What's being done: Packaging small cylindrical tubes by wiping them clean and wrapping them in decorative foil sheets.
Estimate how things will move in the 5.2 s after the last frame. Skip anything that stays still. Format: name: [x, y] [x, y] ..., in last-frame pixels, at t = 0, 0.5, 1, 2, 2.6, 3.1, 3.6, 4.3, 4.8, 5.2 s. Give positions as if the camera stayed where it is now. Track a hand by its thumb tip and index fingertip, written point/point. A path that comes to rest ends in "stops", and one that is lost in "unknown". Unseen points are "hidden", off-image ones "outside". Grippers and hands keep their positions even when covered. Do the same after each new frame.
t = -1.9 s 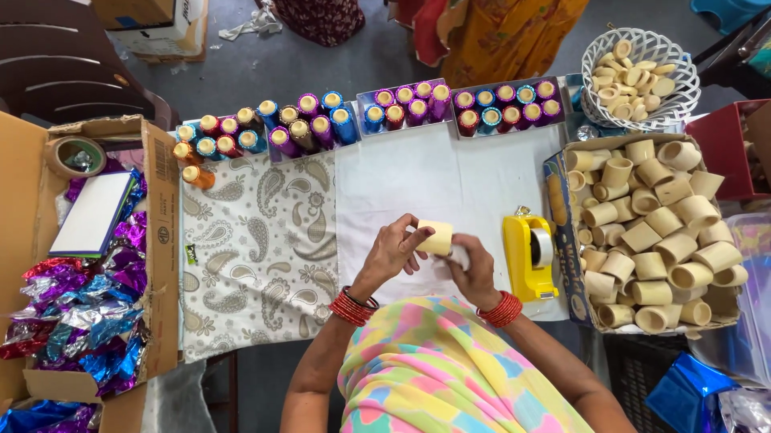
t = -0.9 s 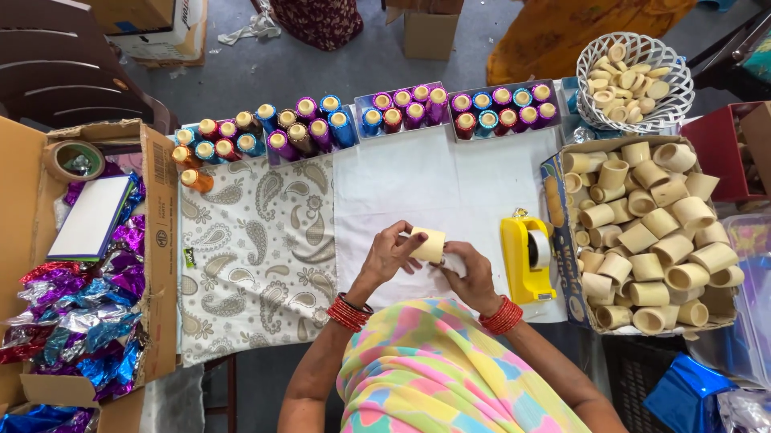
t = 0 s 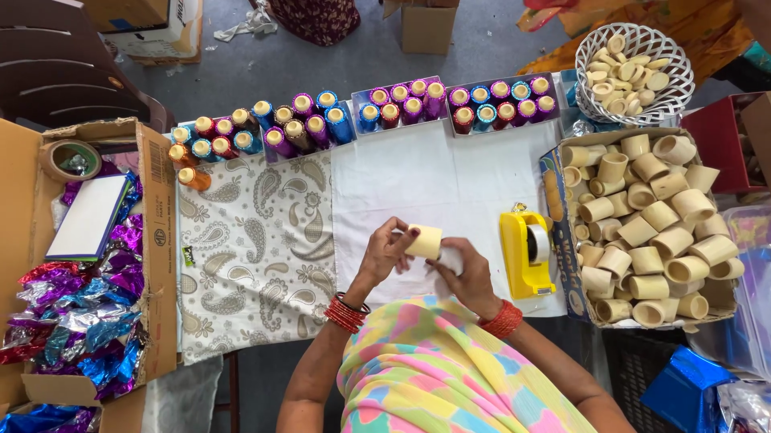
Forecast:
pale wooden tube: [424, 242] [426, 239] [425, 241] [426, 248] [421, 249] [429, 242] [421, 248] [417, 228] [423, 239] [420, 225]
pale pink wiping cloth: [447, 261] [448, 264] [445, 264] [448, 268] [446, 267] [448, 268] [482, 239] [490, 280] [482, 250] [471, 238]
left hand: [417, 237]/[411, 231] [419, 235]/[411, 230] [417, 235]/[415, 223] [421, 241]/[414, 237] [413, 234]/[407, 248] [424, 239]/[410, 242] [416, 229]/[412, 243] [411, 250]/[404, 212] [420, 261]/[409, 220] [415, 228]/[422, 211]
right hand: [434, 260]/[446, 239] [437, 255]/[451, 234] [434, 260]/[448, 238] [436, 264]/[449, 242] [433, 271]/[438, 256] [435, 265]/[448, 245] [437, 263]/[439, 255] [482, 235]/[478, 244] [488, 230]/[494, 214] [476, 229]/[487, 209]

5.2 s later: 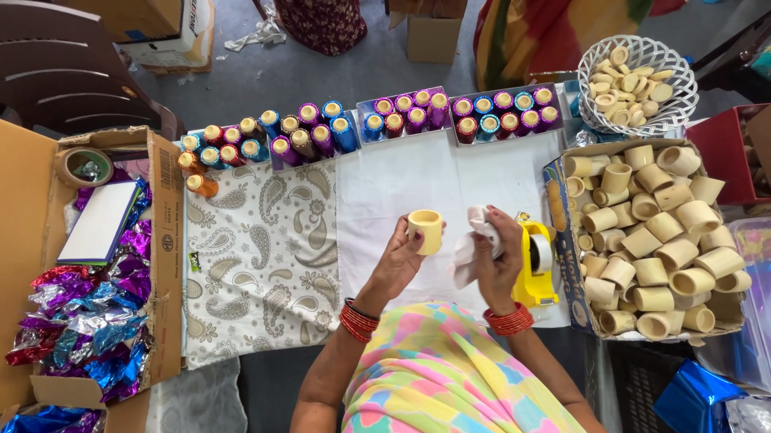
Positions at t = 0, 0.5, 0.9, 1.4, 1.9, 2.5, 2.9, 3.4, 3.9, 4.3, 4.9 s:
pale wooden tube: [424, 231] [447, 234] [426, 235] [438, 237] [440, 246] [434, 252] [433, 248] [422, 243] [417, 244] [431, 256] [409, 253]
pale pink wiping cloth: [475, 244] [454, 251] [444, 235] [444, 242] [445, 256] [442, 258] [440, 256] [439, 227] [439, 236] [436, 241] [462, 257]
left hand: [419, 234]/[426, 217] [445, 242]/[450, 224] [433, 238]/[437, 223] [425, 235]/[431, 223] [431, 240]/[442, 232] [426, 244]/[435, 235] [426, 246]/[436, 237] [419, 239]/[428, 237] [420, 241]/[420, 239] [416, 238]/[436, 237] [415, 245]/[415, 237]
right hand: [479, 235]/[491, 215] [473, 218]/[470, 193] [446, 248]/[449, 223] [454, 229]/[452, 206] [455, 225]/[443, 209] [451, 234]/[443, 217] [453, 241]/[452, 211] [425, 258]/[437, 228] [447, 244]/[456, 216] [451, 233]/[444, 214] [464, 238]/[475, 221]

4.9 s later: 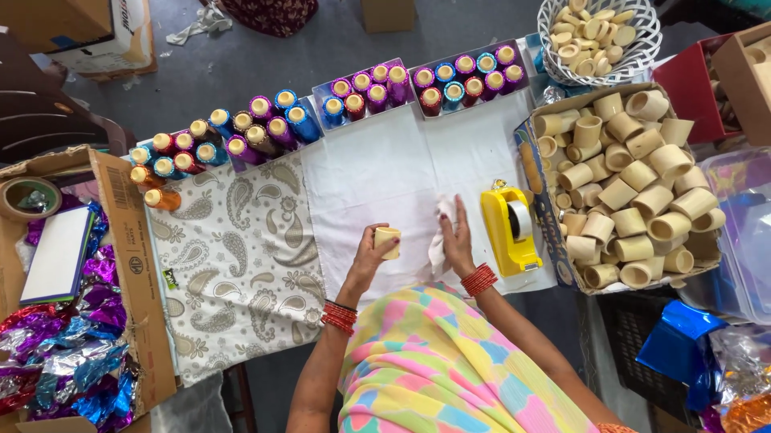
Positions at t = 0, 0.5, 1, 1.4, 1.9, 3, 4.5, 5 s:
pale pink wiping cloth: [442, 237] [444, 198] stops
left hand: [390, 234]/[390, 225] [383, 246]/[394, 228] [382, 248]/[395, 227] [379, 254]/[379, 222] [367, 266]/[362, 230] [378, 256]/[377, 220] [347, 292]/[329, 271] [330, 298]/[311, 284]
right hand: [440, 219]/[449, 200] [439, 253]/[441, 224] [448, 238]/[455, 213] [443, 279]/[442, 241] [447, 276]/[445, 236] [542, 198]/[539, 185] [567, 164]/[562, 155] [437, 196]/[428, 186]

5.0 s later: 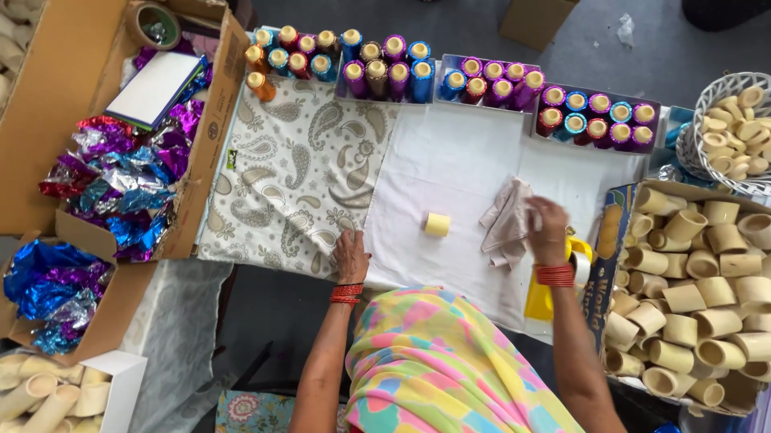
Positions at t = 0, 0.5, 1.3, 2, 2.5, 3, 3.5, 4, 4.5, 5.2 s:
left hand: [369, 254]/[360, 233] [366, 250]/[357, 231] [290, 365]/[274, 369] unknown
right hand: [529, 214]/[527, 200] [475, 235]/[478, 211] [465, 266]/[466, 231] [468, 268]/[469, 231] [465, 264]/[465, 230] [400, 257]/[391, 223] [399, 239]/[407, 233] [418, 264]/[412, 239] [435, 249]/[430, 236] [447, 246]/[444, 237]

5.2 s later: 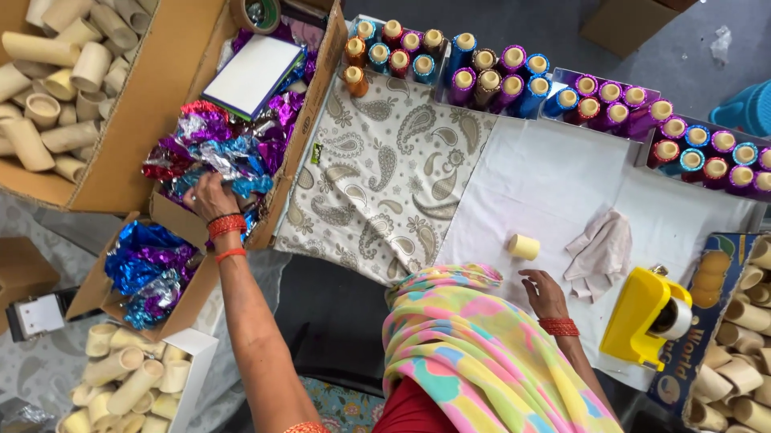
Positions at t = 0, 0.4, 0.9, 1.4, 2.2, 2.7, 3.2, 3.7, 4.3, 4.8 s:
red foil sheet: [202, 111] [202, 111] [202, 111] [277, 152] [569, 248] [550, 249] [553, 242] [557, 244] [566, 251] [624, 291]
purple foil sheet: [200, 127] [200, 127] [200, 127] [271, 110] [536, 247] [414, 190] [251, 154] hidden hidden hidden
left hand: [222, 185]/[221, 176] [251, 195]/[234, 181] [241, 145]/[235, 132] [260, 134]/[249, 134] [526, 259]/[525, 245] [400, 199]/[394, 183] [275, 169]/[262, 167] [284, 179]/[264, 174] [542, 305]/[550, 256] [628, 321]/[631, 315]
right hand: [524, 281]/[521, 272] [522, 278]/[518, 270] [526, 287]/[522, 278] [538, 281]/[535, 270] [564, 271]/[584, 254] [563, 266]/[565, 255] [570, 254]/[571, 245] [576, 258]/[576, 244] [596, 270]/[597, 250] [637, 306]/[633, 296]

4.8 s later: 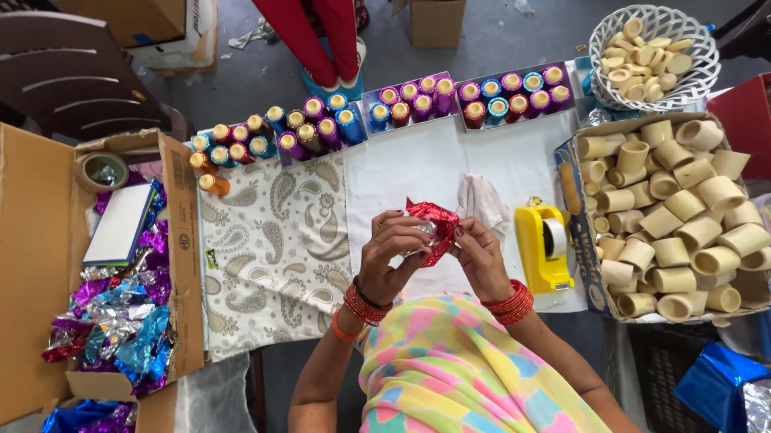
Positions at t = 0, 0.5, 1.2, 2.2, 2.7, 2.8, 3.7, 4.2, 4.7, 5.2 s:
red foil sheet: [434, 229] [428, 231] [463, 249] [470, 248] [465, 239] [464, 233] [460, 219] [458, 224] [461, 233] [458, 241]
left hand: [429, 252]/[421, 247] [431, 246]/[426, 239] [439, 238]/[437, 234] [452, 231]/[450, 233] [449, 228]/[447, 233] [451, 228]/[451, 233] [453, 228]/[446, 235] [441, 219]/[437, 228] [447, 219]/[446, 220] [450, 224]/[451, 230]
right hand: [464, 233]/[459, 226] [481, 243]/[502, 208] [460, 257]/[460, 228] [467, 251]/[474, 235] [466, 250]/[474, 239] [466, 248]/[474, 238] [466, 241]/[469, 234] [468, 241]/[474, 235] [471, 243]/[477, 236] [476, 239]/[489, 216]

